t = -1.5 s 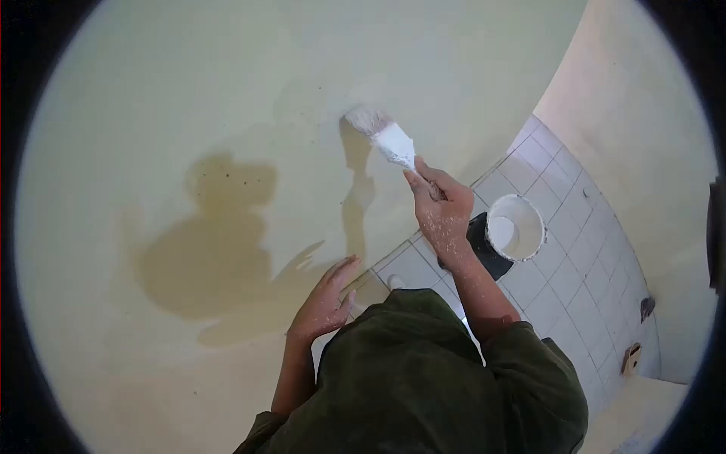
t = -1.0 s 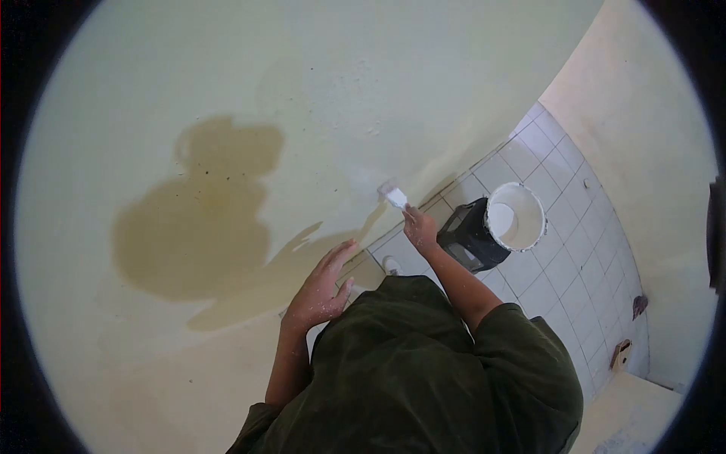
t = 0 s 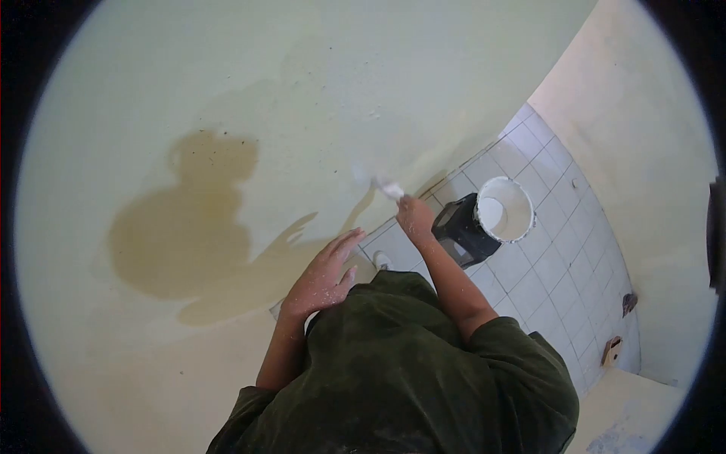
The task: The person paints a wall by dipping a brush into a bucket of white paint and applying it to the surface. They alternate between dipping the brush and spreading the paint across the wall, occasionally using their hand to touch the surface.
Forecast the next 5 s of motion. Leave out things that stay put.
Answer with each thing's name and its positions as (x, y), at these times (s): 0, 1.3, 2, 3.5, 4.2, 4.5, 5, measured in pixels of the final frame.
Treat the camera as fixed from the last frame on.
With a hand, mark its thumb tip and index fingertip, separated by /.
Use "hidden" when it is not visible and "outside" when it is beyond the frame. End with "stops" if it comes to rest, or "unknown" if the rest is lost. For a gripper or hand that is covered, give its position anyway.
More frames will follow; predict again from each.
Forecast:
paint brush coated in white paint: (392, 191) (431, 298) (484, 253) (503, 219) (492, 218) (492, 217) (513, 218)
left hand: (353, 270)/(362, 230) (381, 373)/(392, 340) (450, 307)/(462, 273) (533, 243)/(537, 221) unknown
right hand: (398, 205)/(402, 203) (432, 313)/(430, 316) (485, 261)/(482, 263) (506, 218)/(505, 223) (494, 222)/(495, 223) (492, 222)/(493, 223) (517, 226)/(516, 224)

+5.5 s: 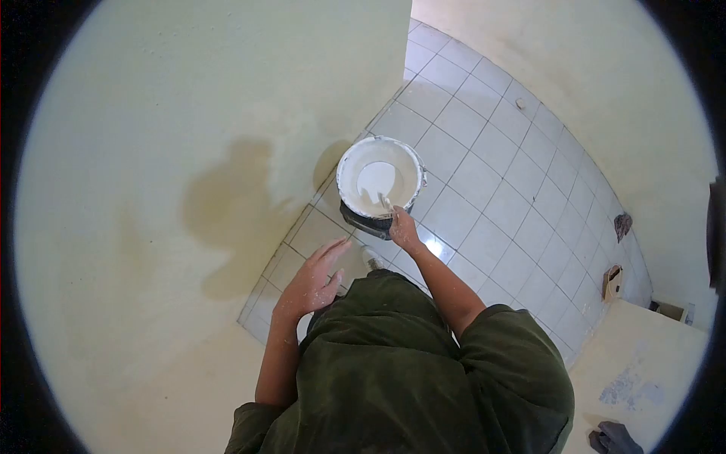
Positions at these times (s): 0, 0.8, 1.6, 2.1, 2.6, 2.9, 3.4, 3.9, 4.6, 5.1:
paint brush coated in white paint: (388, 207) (388, 204) (294, 238) (231, 330) (229, 314) (211, 284) (188, 244) (177, 242) (236, 256) (127, 247)
left hand: (340, 273)/(348, 241) (334, 289)/(338, 255) (264, 356)/(252, 330) (260, 412)/(244, 398) (249, 402)/(235, 388) (217, 383)/(205, 366) (183, 349)/(175, 330) (183, 339)/(180, 320) (179, 342)/(177, 323) (185, 341)/(184, 321)
right hand: (393, 212)/(393, 206) (393, 215)/(388, 216) (306, 271)/(305, 261) (250, 341)/(256, 340) (239, 322)/(254, 328) (217, 292)/(234, 302) (192, 250)/(210, 257) (178, 248)/(198, 257) (233, 252)/(250, 256) (131, 254)/(154, 261)

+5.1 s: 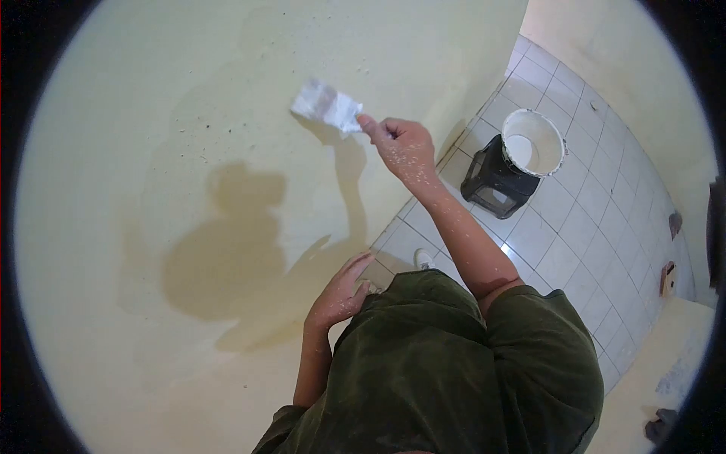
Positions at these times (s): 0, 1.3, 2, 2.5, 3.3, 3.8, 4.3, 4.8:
paint brush coated in white paint: (343, 113) (403, 197) (356, 146) (383, 171) (395, 194) (364, 140) (393, 178) (336, 123)
left hand: (369, 284)/(372, 255) (361, 285)/(367, 257) (353, 279)/(359, 252) (339, 285)/(343, 261) (339, 279)/(346, 254) (352, 260)/(360, 234) (357, 258)/(363, 230) (363, 254)/(372, 228)
right hand: (363, 118)/(380, 146) (400, 196)/(416, 203) (362, 157)/(364, 152) (389, 170)/(405, 186) (394, 193)/(411, 207) (374, 146)/(389, 168) (395, 181)/(410, 195) (350, 128)/(371, 157)

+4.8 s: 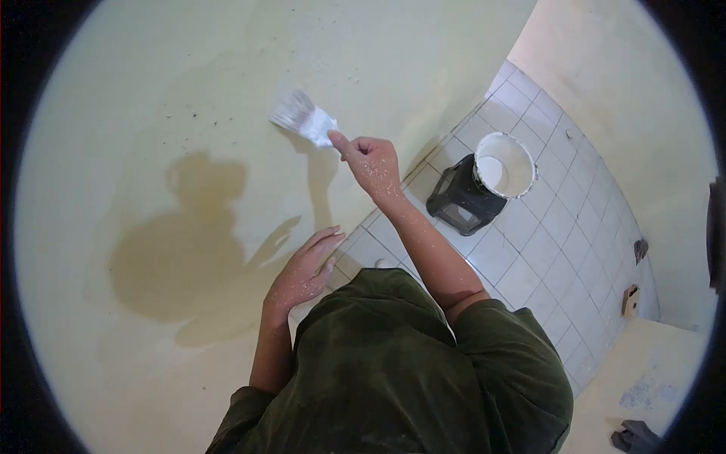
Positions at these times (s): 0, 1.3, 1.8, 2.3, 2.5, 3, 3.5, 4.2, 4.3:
paint brush coated in white paint: (319, 128) (362, 201) (313, 81) (374, 191) (347, 164) (322, 144) (354, 204) (241, 68) outside
left hand: (332, 261)/(342, 236) (344, 285)/(356, 260) (337, 281)/(348, 253) (339, 290)/(348, 264) (337, 291)/(347, 266) (336, 291)/(345, 264) (318, 303)/(326, 277) (294, 306)/(306, 280) (290, 304)/(303, 279)
right hand: (332, 135)/(348, 166) (363, 201)/(383, 214) (326, 104)/(340, 144) (376, 191)/(388, 203) (353, 171)/(369, 187) (331, 158)/(344, 178) (357, 210)/(373, 217) (256, 82)/(288, 111) (199, 12)/(247, 52)

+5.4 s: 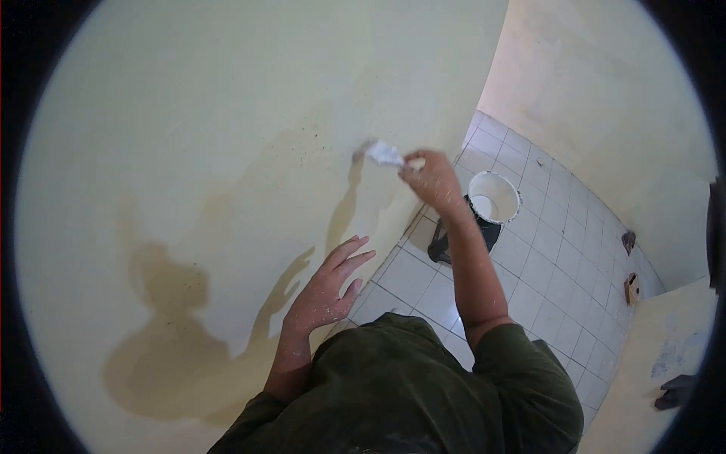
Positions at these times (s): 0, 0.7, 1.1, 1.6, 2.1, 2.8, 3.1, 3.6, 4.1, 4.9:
paint brush coated in white paint: (386, 154) (370, 149) (386, 218) (394, 48) (383, 178) (401, 107) (399, 160) (405, 218) (421, 233) (468, 263)
left hand: (357, 283)/(373, 255) (361, 288)/(376, 261) (379, 285)/(396, 260) (379, 278)/(395, 251) (398, 272)/(410, 246) (426, 261)/(425, 227) (427, 223)/(419, 204) (420, 235)/(424, 238) (429, 248)/(430, 256) (472, 282)/(468, 289)
right hand: (400, 173)/(406, 163) (385, 170)/(388, 165) (398, 226)/(398, 220) (413, 86)/(409, 77) (402, 194)/(401, 190) (421, 129)/(419, 121) (420, 192)/(424, 181) (435, 246)/(427, 234) (561, 100)/(552, 91) (611, 159)/(606, 151)

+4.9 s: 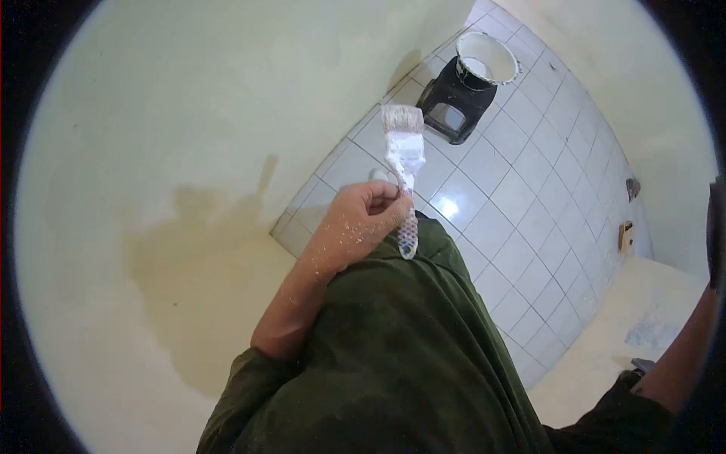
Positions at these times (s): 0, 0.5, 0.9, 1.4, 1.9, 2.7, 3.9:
paint brush coated in white paint: (405, 165) (411, 162) (481, 65) (494, 63) (484, 67) (467, 78) (490, 83)
left hand: (407, 200)/(405, 207) (408, 195)/(407, 200) (480, 84)/(474, 91) (488, 82)/(484, 80) (475, 51)/(472, 45) (478, 50)/(473, 49) (485, 41)/(481, 37)

